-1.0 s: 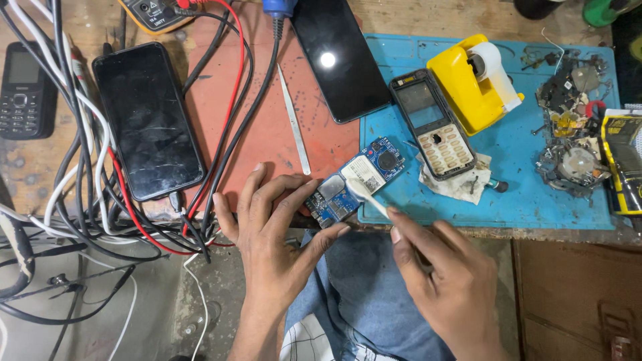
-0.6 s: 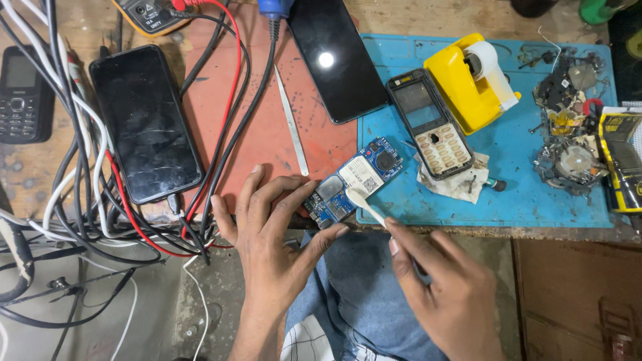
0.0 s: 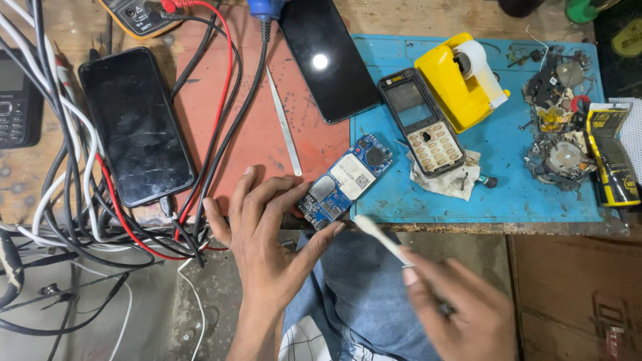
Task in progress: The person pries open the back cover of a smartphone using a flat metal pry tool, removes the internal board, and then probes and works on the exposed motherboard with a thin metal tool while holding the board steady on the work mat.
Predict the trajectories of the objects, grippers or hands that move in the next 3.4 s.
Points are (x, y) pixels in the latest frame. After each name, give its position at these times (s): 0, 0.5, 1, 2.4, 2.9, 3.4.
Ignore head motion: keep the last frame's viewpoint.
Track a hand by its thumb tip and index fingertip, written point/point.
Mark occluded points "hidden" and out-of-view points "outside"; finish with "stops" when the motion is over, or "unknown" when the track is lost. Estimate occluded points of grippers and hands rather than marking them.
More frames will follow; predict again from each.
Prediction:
white toothbrush: (401, 257) (504, 138) stops
dark smartphone: hidden hidden hidden outside (609, 102) hidden
left hand: (340, 230)/(303, 187) (360, 238)/(299, 193) (358, 233)/(299, 192) (357, 224)/(308, 184) (356, 215)/(310, 181) (366, 211)/(309, 186)
right hand: (416, 270)/(420, 241) (487, 244)/(525, 224) (443, 305)/(455, 282) (574, 82)/(595, 57) (605, 110)/(627, 65) unknown

